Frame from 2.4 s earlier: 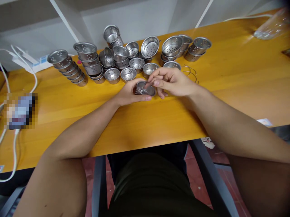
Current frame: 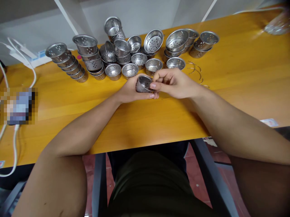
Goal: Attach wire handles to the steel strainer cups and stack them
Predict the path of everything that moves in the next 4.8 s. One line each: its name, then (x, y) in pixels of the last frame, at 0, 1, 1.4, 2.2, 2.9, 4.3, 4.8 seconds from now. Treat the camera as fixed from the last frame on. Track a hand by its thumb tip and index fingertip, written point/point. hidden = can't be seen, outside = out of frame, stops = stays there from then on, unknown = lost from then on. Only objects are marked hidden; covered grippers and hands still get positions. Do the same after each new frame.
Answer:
perforated steel strainer cup: (144, 84) (143, 81) (143, 77) (143, 77) (153, 86) (156, 61) (154, 61)
curved wire handle: (147, 87) (144, 84) (145, 77) (143, 77) (152, 85) hidden hidden
left hand: (154, 100)/(151, 85) (152, 94)/(149, 76) (150, 84)/(146, 71) (150, 86)/(147, 71) (155, 99)/(151, 74) (151, 91)/(150, 81) (150, 91)/(150, 81)
right hand: (149, 91)/(154, 90) (148, 93)/(150, 85) (151, 88)/(148, 73) (146, 94)/(146, 86) (165, 76)/(159, 63) (153, 73)/(152, 58) (189, 52)/(187, 46)

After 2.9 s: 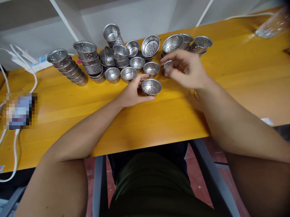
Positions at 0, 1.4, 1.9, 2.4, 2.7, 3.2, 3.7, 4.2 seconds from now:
perforated steel strainer cup: (151, 88) (153, 64) stops
left hand: (153, 101)/(149, 77) (150, 93)/(149, 83) (149, 93)/(149, 84) stops
right hand: (163, 79)/(156, 66) (151, 76)/(150, 62) (185, 55)/(183, 50) unknown

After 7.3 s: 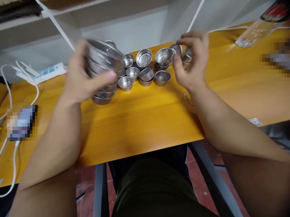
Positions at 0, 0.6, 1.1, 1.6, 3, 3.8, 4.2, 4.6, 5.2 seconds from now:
stack of steel strainer cups: hidden (130, 94) (132, 96) (132, 97) (134, 97) (70, 83) (77, 82) stops
perforated steel strainer cup: hidden (145, 89) (150, 86) (151, 87) (165, 77) (162, 78) (162, 79) (158, 79) (148, 87)
perforated steel strainer cup: hidden (139, 91) (142, 90) (144, 90) (157, 79) (154, 82) (154, 82) (150, 83) (141, 91)
perforated steel strainer cup: hidden (133, 93) (136, 94) (138, 94) (149, 83) (147, 85) (147, 86) (143, 86) (136, 94)
right hand: (172, 58)/(171, 46) (135, 102)/(134, 82) (137, 101)/(138, 82) (139, 102)/(139, 82) (152, 98)/(153, 70) (150, 89)/(150, 72) (150, 90)/(151, 72) (145, 88)/(147, 74) (137, 97)/(138, 83)

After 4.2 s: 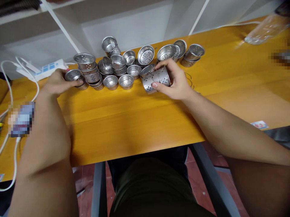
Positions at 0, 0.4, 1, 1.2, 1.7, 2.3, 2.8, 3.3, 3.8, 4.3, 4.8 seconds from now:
perforated steel strainer cup: (164, 77) (160, 77) (149, 86) (150, 86) (164, 76) (150, 86) (148, 89) (149, 90) (160, 78) (160, 92) (159, 93)
perforated steel strainer cup: (155, 81) (151, 81) (142, 90) (142, 89) (156, 82) (143, 91) (141, 94) (142, 95) (140, 89) (134, 82) (132, 80)
perforated steel strainer cup: (148, 84) (144, 85) (137, 93) (135, 92) (142, 93) hidden hidden hidden hidden (143, 93) (143, 93)
left hand: (90, 84)/(75, 77) (122, 84)/(109, 49) (142, 101)/(138, 91) (147, 103)/(142, 92) (147, 102)/(143, 85) (150, 104)/(143, 77) (148, 99)/(141, 88) (147, 101)/(142, 91) (148, 99)/(140, 80) (143, 91)/(128, 70) (141, 90)/(127, 69)
right hand: (151, 89)/(153, 70) (146, 87)/(148, 72) (137, 96)/(139, 82) (138, 99)/(138, 81) (158, 79)/(151, 73) (142, 85)/(139, 78) (135, 91)/(137, 79) (138, 92)/(136, 84) (149, 87)/(145, 67) (155, 103)/(152, 90) (172, 71)/(179, 72)

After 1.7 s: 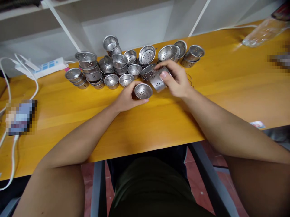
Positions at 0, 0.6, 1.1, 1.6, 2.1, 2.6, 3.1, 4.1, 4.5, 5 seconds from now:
perforated steel strainer cup: (165, 76) (151, 85) (149, 88) (149, 89) (161, 77) (161, 92) stops
perforated steel strainer cup: (157, 81) (144, 90) (142, 93) (142, 94) (141, 89) (134, 81) (133, 79) (135, 79) stops
left hand: (148, 101)/(144, 85) (150, 103)/(144, 77) (149, 99)/(142, 88) (147, 100)/(142, 91) (148, 98)/(141, 79) (144, 90)/(129, 69) (142, 89)/(128, 68) (142, 93)/(129, 67) stops
right hand: (159, 78)/(152, 72) (143, 84)/(139, 77) (136, 90)/(138, 78) (139, 91)/(137, 83) (150, 86)/(146, 66) (155, 102)/(152, 90) (172, 71)/(180, 73) (185, 76)/(185, 78) (181, 78)/(184, 77) (178, 79)/(183, 78)

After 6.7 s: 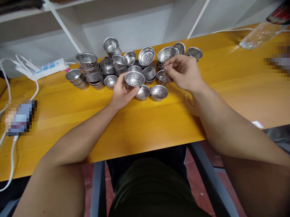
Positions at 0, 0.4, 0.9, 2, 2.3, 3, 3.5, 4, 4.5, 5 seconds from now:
perforated steel strainer cup: (135, 80) (140, 87) (142, 88) (142, 90) (142, 91) (142, 92) (142, 91) (143, 90) (140, 88) (134, 85)
curved wire handle: (164, 72) (145, 83) (145, 84) (146, 87) (144, 87) (146, 93) (145, 93) (146, 91) (143, 90) (136, 86)
left hand: (137, 94)/(131, 73) (145, 100)/(138, 78) (147, 102)/(141, 80) (148, 108)/(144, 79) (148, 108)/(143, 78) (149, 109)/(145, 80) (147, 104)/(146, 78) (147, 103)/(146, 77) (146, 104)/(140, 75) (142, 98)/(133, 71)
right hand: (158, 69)/(163, 69) (141, 80)/(149, 82) (140, 79)/(147, 81) (143, 85)/(141, 79) (143, 86)/(140, 81) (148, 104)/(150, 102) (146, 102)/(150, 101) (147, 100)/(149, 100) (146, 99)/(145, 94) (146, 95)/(140, 84)

